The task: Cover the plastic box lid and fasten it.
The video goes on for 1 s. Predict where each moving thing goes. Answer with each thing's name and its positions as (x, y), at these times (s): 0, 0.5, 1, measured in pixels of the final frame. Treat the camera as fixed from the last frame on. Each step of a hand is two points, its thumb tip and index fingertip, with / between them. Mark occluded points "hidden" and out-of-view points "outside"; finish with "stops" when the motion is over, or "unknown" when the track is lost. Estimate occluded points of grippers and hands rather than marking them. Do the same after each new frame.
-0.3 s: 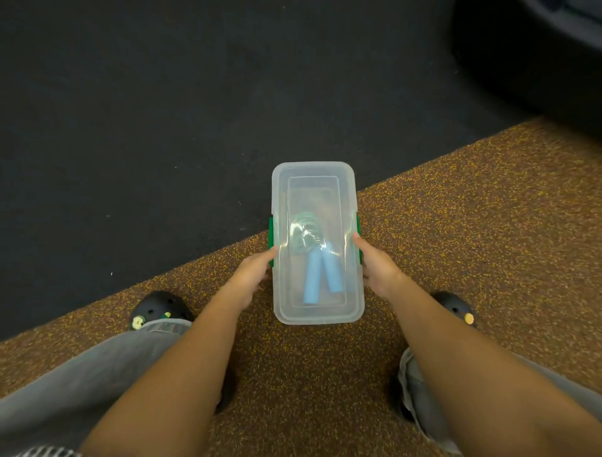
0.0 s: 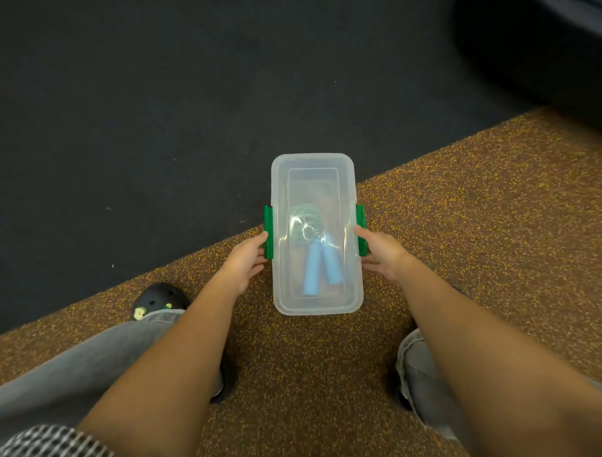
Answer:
left hand: (268, 234)/(268, 240) (276, 233)/(272, 225) (281, 232)/(276, 227)

